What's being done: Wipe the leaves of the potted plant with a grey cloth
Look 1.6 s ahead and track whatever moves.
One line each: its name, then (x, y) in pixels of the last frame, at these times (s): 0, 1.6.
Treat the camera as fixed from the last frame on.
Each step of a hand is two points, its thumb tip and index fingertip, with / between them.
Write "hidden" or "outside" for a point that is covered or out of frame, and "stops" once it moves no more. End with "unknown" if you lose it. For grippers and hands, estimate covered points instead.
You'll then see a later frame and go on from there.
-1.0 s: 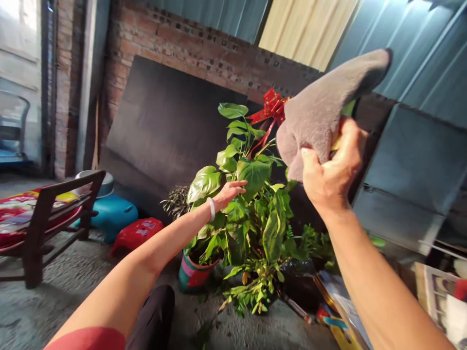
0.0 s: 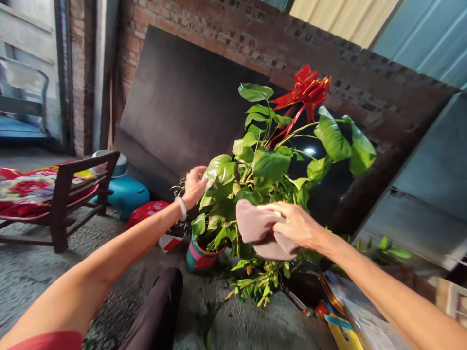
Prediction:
grey cloth: (263, 229) (221, 233)
left hand: (210, 181)/(208, 171) (212, 200)/(211, 197)
right hand: (278, 225)/(259, 212) (228, 225)/(230, 217)

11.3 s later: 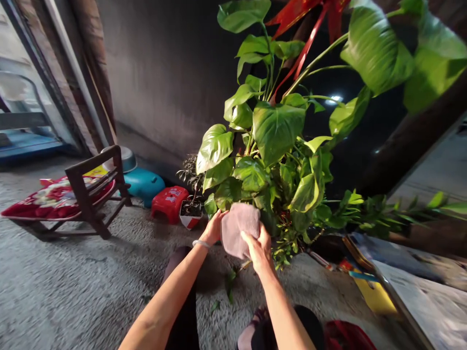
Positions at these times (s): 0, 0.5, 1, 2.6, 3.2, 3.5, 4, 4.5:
grey cloth: (239, 229) (239, 271) (224, 251) (311, 322) (282, 246) (287, 193) (277, 190) (277, 196)
left hand: (223, 207)/(232, 210) (208, 206)/(211, 205) (221, 213)/(219, 215) (269, 182)/(261, 186) (254, 176)/(253, 176) (250, 181)/(249, 184) stops
right hand: (243, 229)/(248, 219) (249, 267)/(254, 258) (233, 248)/(239, 238) (324, 320)/(314, 304) (291, 247)/(289, 232) (289, 200)/(295, 192) (275, 198)/(284, 190) (276, 209)/(278, 200)

